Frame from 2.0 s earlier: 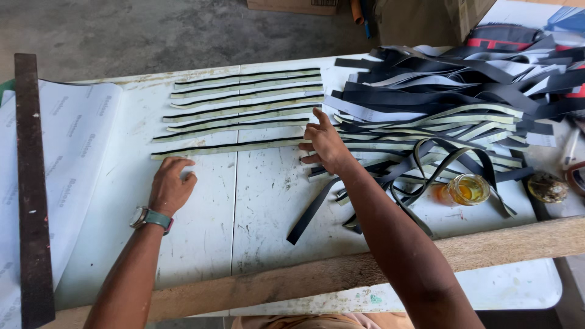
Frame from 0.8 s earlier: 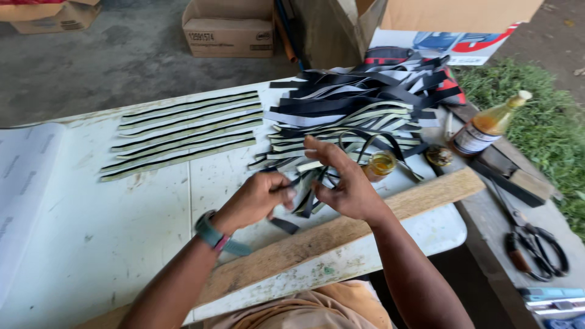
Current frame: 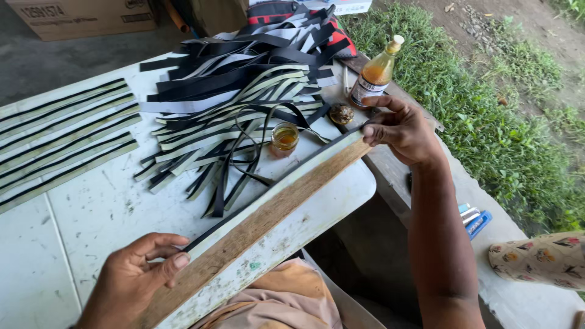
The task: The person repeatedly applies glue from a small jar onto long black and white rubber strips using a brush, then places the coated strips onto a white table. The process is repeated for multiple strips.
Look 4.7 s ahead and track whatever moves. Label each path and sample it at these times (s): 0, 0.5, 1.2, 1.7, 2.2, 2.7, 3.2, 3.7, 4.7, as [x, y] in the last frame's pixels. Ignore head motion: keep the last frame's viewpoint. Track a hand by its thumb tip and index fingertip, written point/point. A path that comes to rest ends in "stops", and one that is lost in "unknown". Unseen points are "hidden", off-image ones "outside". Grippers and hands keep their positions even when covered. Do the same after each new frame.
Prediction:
black and white rubber strip: [274, 190] [295, 196] [296, 204] [299, 198] [299, 203] stops
left hand: [186, 261]/[186, 250] [217, 255]/[214, 255] [216, 260]/[213, 253] [215, 263]/[215, 257] [221, 260]/[219, 261] [220, 260]/[216, 256] [218, 264]/[214, 258] [217, 264]/[212, 258] [215, 269]/[210, 261]
right hand: [367, 128]/[362, 104] [376, 140]/[385, 110] [373, 155]/[394, 119] [325, 142]/[299, 137] [321, 141]/[294, 142] [353, 153]/[326, 145] [401, 172]/[400, 128] [383, 182]/[383, 140] [381, 188]/[365, 149]

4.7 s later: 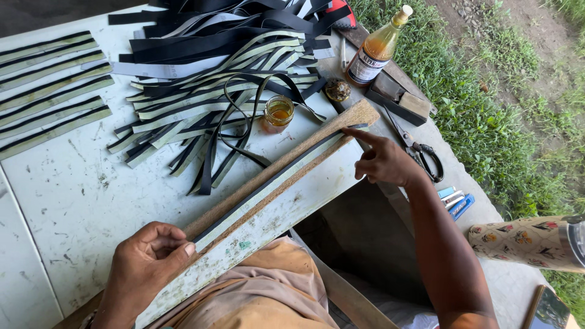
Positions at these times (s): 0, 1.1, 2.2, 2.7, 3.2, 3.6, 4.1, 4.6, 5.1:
left hand: [190, 248]/[184, 240] [191, 243]/[189, 240] [197, 245]/[197, 240] [198, 246]/[191, 237] [199, 246]/[189, 233] [197, 246]/[187, 233] [185, 242]/[180, 232] [195, 248]/[191, 238] [177, 244]/[174, 236]
right hand: [362, 166]/[347, 127] [340, 152]/[330, 134] [338, 168]/[326, 118] [339, 191]/[342, 138] [310, 227]/[303, 163] [287, 234]/[277, 195] [301, 131]/[297, 117] [284, 262]/[278, 185] [249, 283]/[242, 206]

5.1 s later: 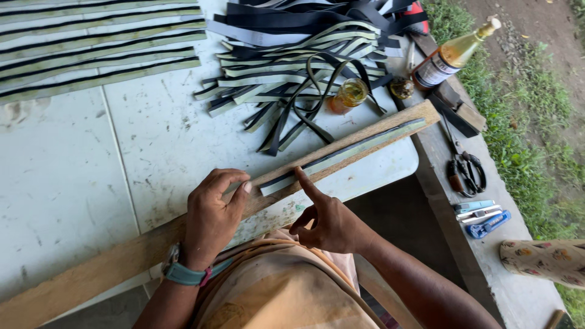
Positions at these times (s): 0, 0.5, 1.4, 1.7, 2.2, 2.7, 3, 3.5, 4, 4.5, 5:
black and white rubber strip: [341, 155] [342, 156] [343, 154] [333, 155] [335, 152] [331, 152] [323, 153] [325, 149] [132, 103] [56, 93] [45, 91]
left hand: [248, 184]/[245, 177] [244, 182]/[242, 175] [252, 186]/[246, 179] [260, 199]/[248, 179] [249, 193]/[248, 185] [241, 189]/[234, 173] [226, 193]/[218, 175] [217, 192]/[203, 169] outside outside outside
right hand: [301, 232]/[303, 164] [283, 238]/[271, 178] [282, 235]/[269, 189] [324, 208]/[321, 158] [319, 196]/[310, 158] [318, 204]/[308, 177] [410, 125]/[424, 89] [417, 121]/[430, 87] [259, 77]/[252, 40] [194, 68]/[180, 47] [193, 85]/[164, 47]

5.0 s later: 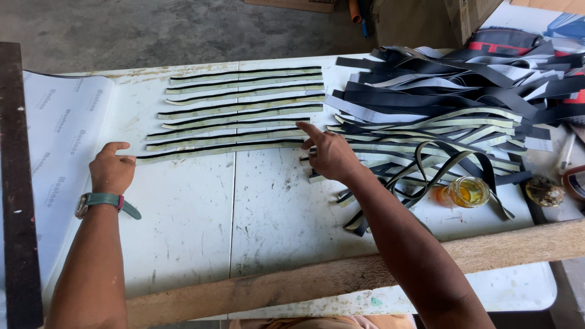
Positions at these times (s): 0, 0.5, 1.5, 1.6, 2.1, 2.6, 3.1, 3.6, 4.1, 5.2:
black and white rubber strip: [222, 149] [243, 156] stops
black and white rubber strip: hidden hidden [316, 203] [358, 209] [441, 240] [438, 242] [444, 250] [448, 250] [451, 257] [463, 262]
left hand: [127, 161]/[125, 148] [192, 153]/[182, 143] [182, 210]/[178, 206] [216, 223]/[213, 217] [334, 259]/[330, 253] [341, 262]/[337, 254] [348, 271]/[342, 255] [347, 274]/[338, 256] [339, 274]/[338, 255] [358, 275]/[352, 262]
right hand: [317, 156]/[302, 125] [319, 163]/[305, 132] [527, 221]/[506, 173] [566, 208]/[553, 166] [578, 213]/outside [498, 192]/[466, 178] [508, 196]/[470, 181] outside [581, 288]/outside [529, 204]/[493, 184]

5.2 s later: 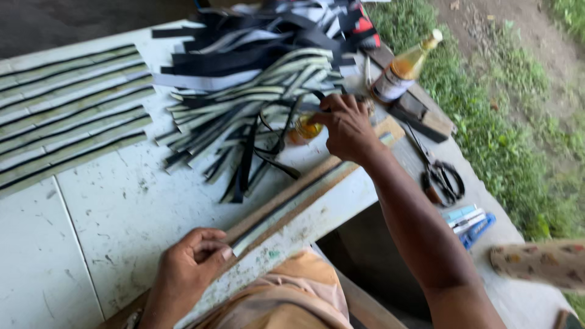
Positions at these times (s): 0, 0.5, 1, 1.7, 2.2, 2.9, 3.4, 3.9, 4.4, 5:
black and white rubber strip: [309, 194] [302, 191] [301, 189] [311, 190] [310, 193] [309, 193] [310, 191] [309, 187] [307, 183] [322, 172]
left hand: [229, 248]/[223, 238] [230, 246]/[222, 234] [227, 245]/[217, 231] [231, 249]/[219, 224] [225, 245]/[213, 224] [218, 236]/[212, 221] [231, 249]/[221, 231] [232, 250]/[221, 236] [224, 250]/[224, 241] [250, 222]/[241, 208]
right hand: [336, 130]/[311, 122] [331, 130]/[304, 128] [345, 151]/[315, 143] [342, 236]/[325, 176] [307, 268]/[281, 204] [262, 291]/[234, 244] [287, 259]/[269, 218] [338, 214]/[326, 172] [360, 182]/[347, 155] [380, 171]/[380, 145]

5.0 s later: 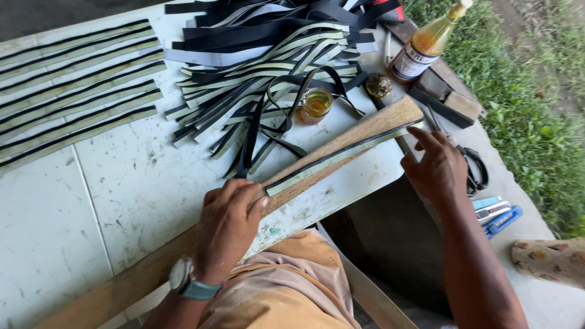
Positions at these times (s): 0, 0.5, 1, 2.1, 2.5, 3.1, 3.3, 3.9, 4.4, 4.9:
black and white rubber strip: [343, 155] [343, 151] [289, 159] [44, 168] [26, 170] outside [13, 163] stops
black and white rubber strip: hidden hidden hidden hidden hidden hidden hidden hidden [246, 115] [304, 72]
left hand: [264, 201]/[256, 188] [266, 197]/[262, 188] [190, 168]/[181, 144] outside outside outside outside [17, 139]/[15, 135] [237, 111]/[237, 120] [294, 77]/[288, 78]
right hand: [408, 157]/[410, 129] [402, 160]/[403, 138] [375, 157]/[393, 115] [172, 141]/[141, 97] [166, 148]/[138, 89] [149, 147]/[119, 87] [149, 139]/[122, 88] [273, 103]/[264, 51] [287, 103]/[284, 39] [323, 88]/[364, 30]

